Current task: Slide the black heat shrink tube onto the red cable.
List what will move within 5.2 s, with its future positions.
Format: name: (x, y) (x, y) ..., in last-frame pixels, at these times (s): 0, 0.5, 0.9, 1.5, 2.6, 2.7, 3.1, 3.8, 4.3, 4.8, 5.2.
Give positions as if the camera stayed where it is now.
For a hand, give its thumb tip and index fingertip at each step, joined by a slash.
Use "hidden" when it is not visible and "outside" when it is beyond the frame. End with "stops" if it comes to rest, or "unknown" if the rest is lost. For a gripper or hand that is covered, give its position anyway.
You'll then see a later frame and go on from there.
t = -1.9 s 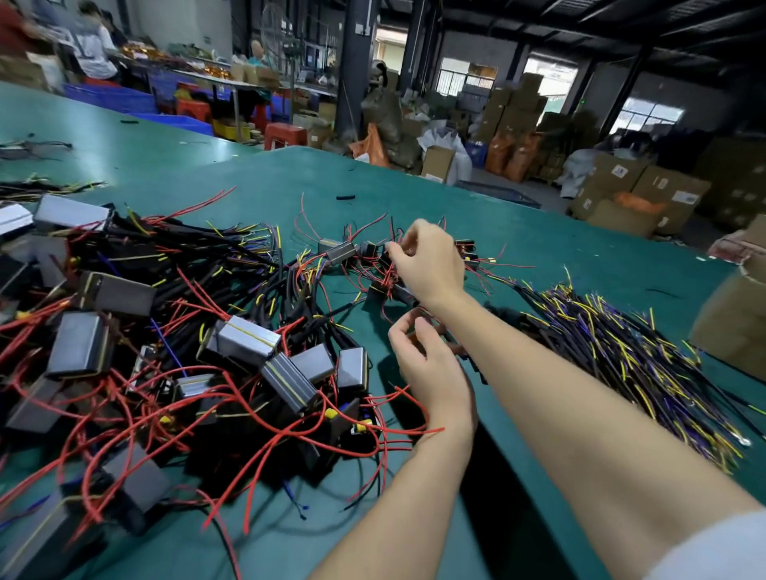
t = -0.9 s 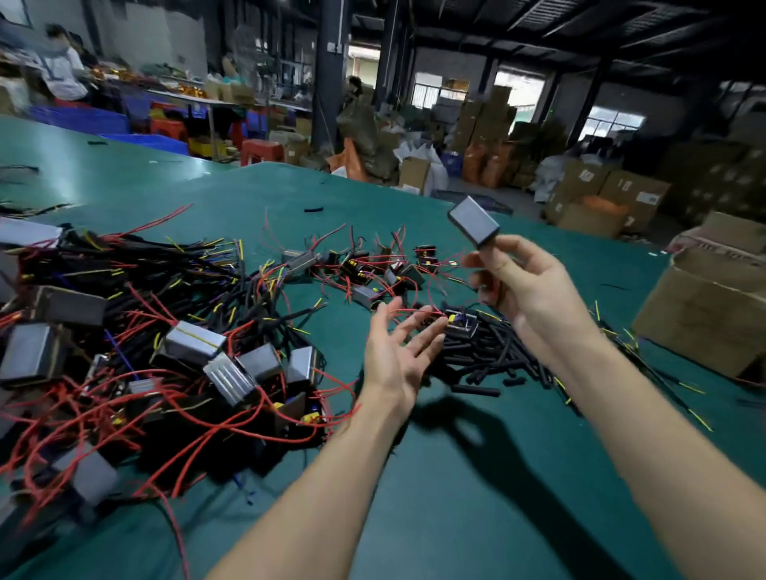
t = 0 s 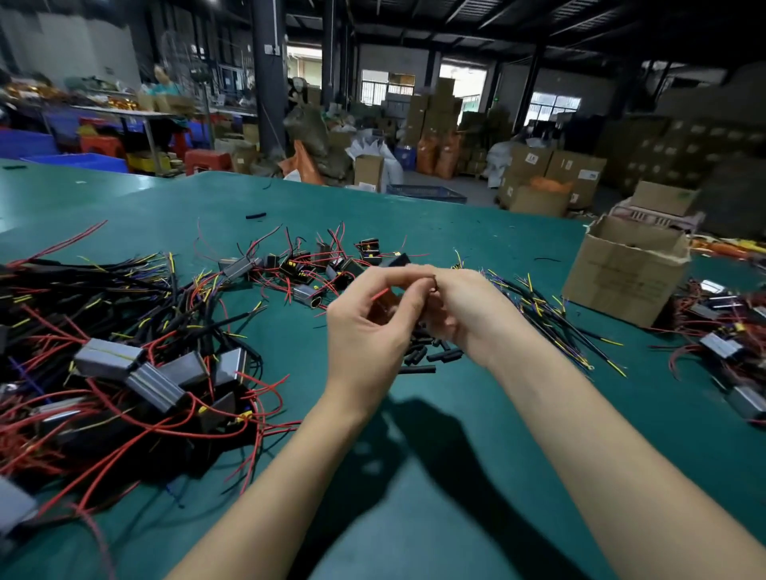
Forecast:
silver component with red and black cables: (405, 299) (415, 366) (400, 393) (414, 378) (427, 351) (427, 351) (415, 397) (403, 398) (381, 392) (374, 394) (369, 400)
left hand: (423, 282)/(429, 276) (423, 296)/(426, 298) (415, 331)/(420, 338) (413, 324)/(418, 323) (390, 300)/(388, 299) (404, 305)/(405, 306) (406, 309)/(407, 322) (440, 320)/(443, 333) (421, 331)/(424, 338) (424, 339)/(427, 348) (415, 350)/(415, 358)
right hand: (407, 273)/(404, 286) (426, 313)/(423, 311) (427, 341)/(426, 343) (454, 334)/(455, 339) (481, 319)/(471, 314) (479, 318)/(470, 313) (446, 323)/(446, 330) (452, 330)/(451, 335) (436, 341)/(442, 313) (444, 343)/(443, 346) (434, 353)/(433, 313)

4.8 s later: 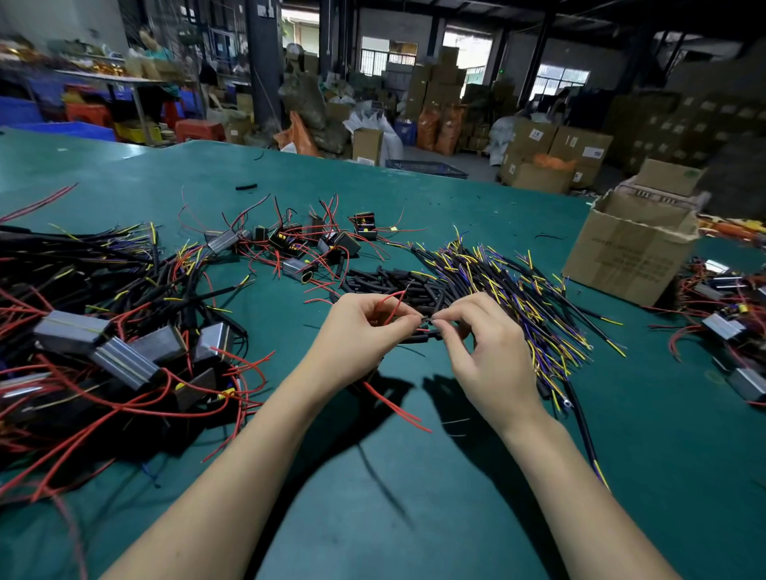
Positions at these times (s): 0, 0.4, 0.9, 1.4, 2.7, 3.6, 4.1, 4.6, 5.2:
black heat shrink tube: hidden hidden hidden (450, 314) (461, 296) (453, 305) (455, 309) (465, 299) (437, 315)
left hand: (418, 315)/(421, 324) (409, 327)/(408, 335) (421, 330)/(422, 330) (402, 306)/(405, 307) (407, 312)/(414, 316) (414, 320)/(421, 324) (416, 319)/(422, 320) (416, 318)/(421, 321) (418, 324)/(419, 327)
right hand: (439, 319)/(438, 322) (428, 330)/(428, 288) (430, 331)/(437, 342) (452, 311)/(445, 311) (465, 284)/(469, 294) (462, 287)/(463, 305) (459, 290)/(462, 309) (455, 289)/(465, 302) (445, 300)/(441, 313)

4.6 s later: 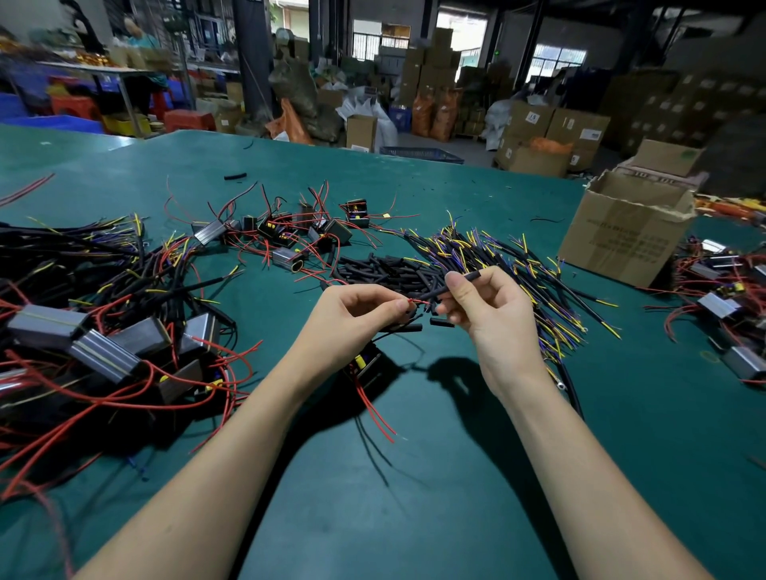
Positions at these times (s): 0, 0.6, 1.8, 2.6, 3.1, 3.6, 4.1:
silver component with red and black cables: (365, 361) (367, 362) (384, 353) (403, 340) (399, 335) (399, 336) (395, 348)
black heat shrink tube: (457, 282) (429, 300) (432, 298) (452, 291) (446, 298) (442, 317) hidden
left hand: (407, 303)/(413, 307) (409, 310)/(411, 312) (406, 319)/(392, 299) (401, 326)/(401, 325) (395, 325)/(397, 319) (391, 334)/(399, 335) (410, 326)/(412, 315)
right hand: (447, 273)/(457, 286) (437, 284)/(433, 298) (419, 290)/(430, 312) (436, 288)/(443, 314) (429, 294)/(434, 315) (410, 314)/(420, 327) (405, 316)/(400, 326)

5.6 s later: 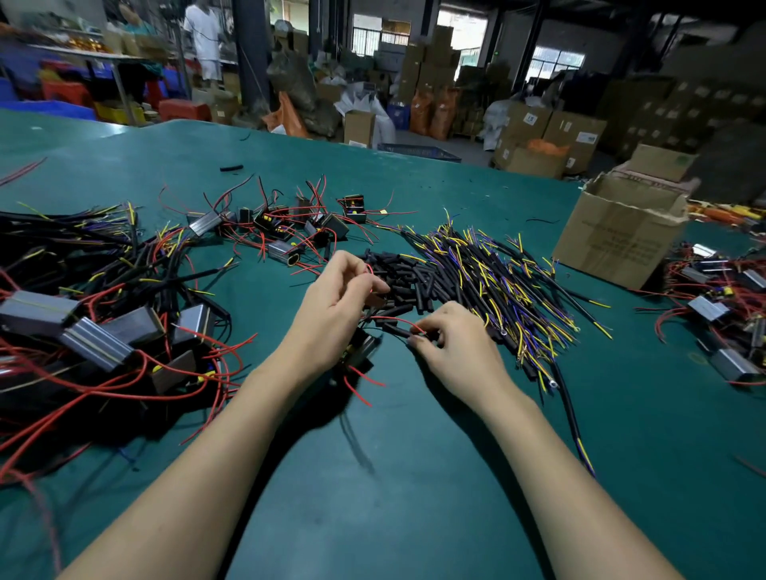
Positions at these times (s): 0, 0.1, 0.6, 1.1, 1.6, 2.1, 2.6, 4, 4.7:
silver component with red and black cables: (357, 350) (351, 350) (341, 348) (343, 346) (345, 344) (348, 346) (345, 350) (355, 349) (349, 336)
black heat shrink tube: hidden hidden hidden (357, 283) (356, 288) (353, 289) (358, 294) (354, 293) (340, 293)
black heat shrink tube: hidden hidden (437, 309) (451, 281) (442, 282) (425, 292) (427, 297) (403, 316) (397, 315)
left hand: (370, 273)/(369, 283) (353, 266)/(356, 277) (363, 257)/(359, 270) (387, 285)/(390, 290) (392, 292)/(394, 296) (393, 299)/(389, 296) (387, 296)/(391, 307) (380, 290)/(373, 320) (377, 296)/(372, 309)
right hand: (411, 330)/(411, 331) (407, 329)/(411, 331) (435, 316)/(434, 308) (439, 273)/(433, 279) (432, 277)/(426, 281) (413, 289)/(408, 292) (413, 296)/(409, 300) (372, 320)/(368, 315) (428, 303)/(419, 307)

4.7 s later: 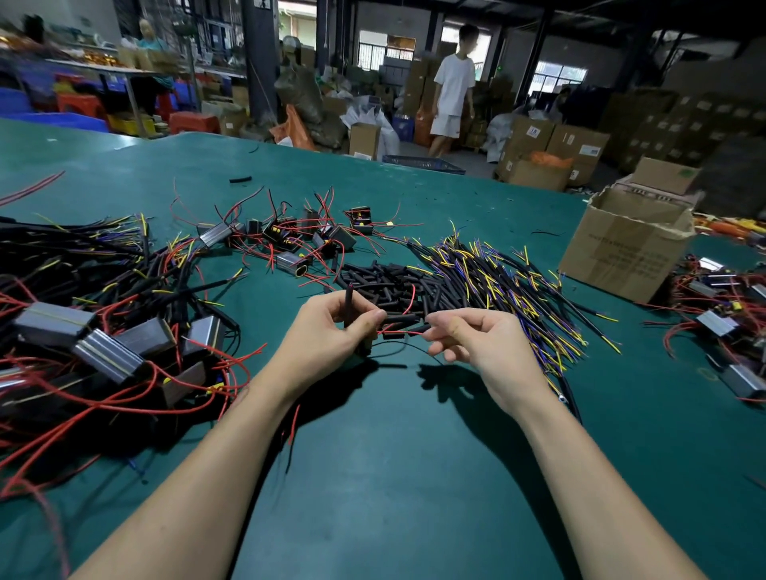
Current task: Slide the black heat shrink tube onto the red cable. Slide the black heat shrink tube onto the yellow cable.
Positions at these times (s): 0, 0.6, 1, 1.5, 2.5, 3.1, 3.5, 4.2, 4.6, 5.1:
silver component with red and black cables: (357, 349) (355, 362) (356, 364) (363, 370) (361, 384) (369, 379) (369, 379) (366, 375) (365, 379) (364, 381)
black heat shrink tube: (348, 306) (347, 331) (369, 329) (370, 331) (373, 332) (375, 328) (376, 329) (372, 318) stops
black cable with yellow and purple wires: hidden hidden hidden hidden hidden (496, 314) (511, 333) (491, 332) (460, 347) (463, 350)
left hand: (385, 310)/(380, 323) (384, 331)/(379, 337) (410, 329)/(412, 330) (396, 329)/(400, 337) (411, 323)/(397, 331) (408, 317)/(397, 327) (408, 316)/(397, 324) (394, 302)/(388, 312) (397, 304)/(395, 310) (398, 305)/(398, 312)
right hand: (435, 317)/(426, 321) (436, 319)/(434, 330) (429, 317)/(426, 331) (381, 330)/(379, 319) (462, 284)/(452, 285) (490, 301)/(498, 304) (491, 303)/(496, 304) (476, 287)/(467, 283) (458, 304)/(453, 295) (461, 306)/(454, 297)

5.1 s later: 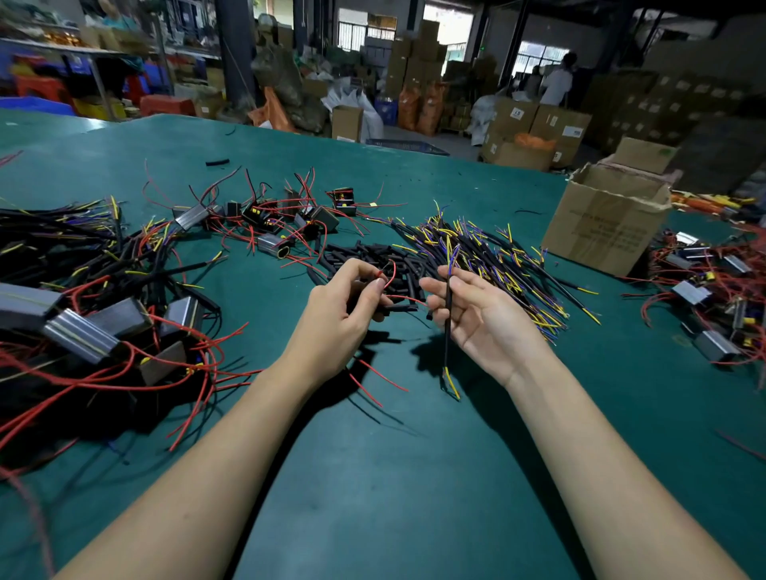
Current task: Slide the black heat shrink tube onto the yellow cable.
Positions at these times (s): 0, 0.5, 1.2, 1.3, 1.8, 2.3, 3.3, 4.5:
black cable with yellow and purple wires: (448, 323) (446, 320) (448, 330) (453, 334) (456, 330) (451, 286) (446, 314) (450, 313)
left hand: (382, 280)/(382, 286) (381, 282)/(384, 289) (384, 284)/(386, 293) (384, 284)/(386, 295) (385, 285)/(385, 297) (393, 293)/(400, 294) (382, 290)/(392, 300) (406, 298)/(404, 305)
right hand: (445, 279)/(438, 270) (457, 276)/(466, 277) (434, 286)/(446, 279) (431, 289)/(442, 280) (424, 296)/(425, 293) (480, 275)/(485, 280) (422, 308)/(418, 300) (416, 291)/(413, 293)

